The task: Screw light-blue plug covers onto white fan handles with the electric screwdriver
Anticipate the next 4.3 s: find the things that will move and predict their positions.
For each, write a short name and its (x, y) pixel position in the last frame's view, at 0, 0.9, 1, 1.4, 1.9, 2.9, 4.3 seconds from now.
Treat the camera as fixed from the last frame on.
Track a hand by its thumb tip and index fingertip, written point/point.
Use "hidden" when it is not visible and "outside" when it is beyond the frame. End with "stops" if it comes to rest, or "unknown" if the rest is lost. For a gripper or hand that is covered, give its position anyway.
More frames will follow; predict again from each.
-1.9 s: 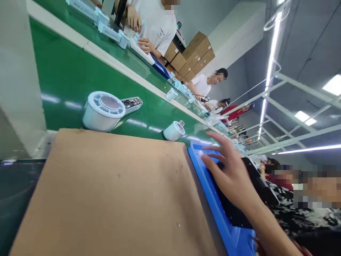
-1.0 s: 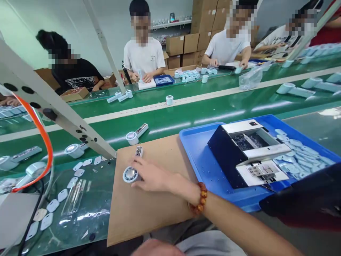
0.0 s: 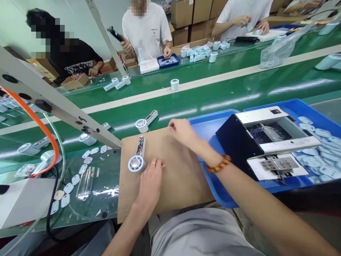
white handheld fan: (138, 156) (138, 156) (138, 156) (138, 156) (138, 156) hidden (164, 161)
white handheld fan: (145, 122) (145, 122) (145, 122) (145, 122) (156, 114) (163, 146) (164, 152)
left hand: (161, 164)/(164, 167) (169, 141)/(173, 143) (178, 138)/(182, 141) (259, 130)/(268, 133) (170, 112)/(164, 109) unknown
right hand: (166, 132)/(170, 130) (189, 131)/(186, 133) (220, 125)/(213, 126) (273, 135)/(271, 133) (295, 146)/(318, 137) (194, 165)/(189, 152) (198, 174)/(198, 157)

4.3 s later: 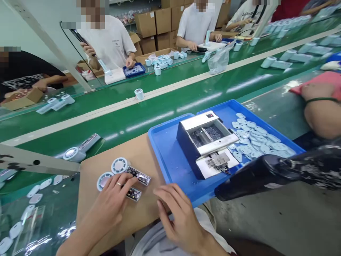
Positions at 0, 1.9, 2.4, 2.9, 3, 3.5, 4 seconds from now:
white handheld fan: (117, 187) (132, 182) (114, 180) (95, 192) stops
white handheld fan: (128, 171) (140, 169) (120, 169) (102, 177) stops
white handheld fan: (81, 149) (81, 149) (81, 149) (107, 137) (111, 142) (179, 226) (172, 216)
light-blue plug cover: hidden hidden hidden hidden hidden (195, 220) (182, 219)
left hand: (122, 192)/(138, 180) (134, 184)/(144, 167) (122, 181)/(128, 165) (124, 130)/(118, 130) unknown
right hand: (157, 189)/(156, 171) (270, 205)/(271, 172) unknown

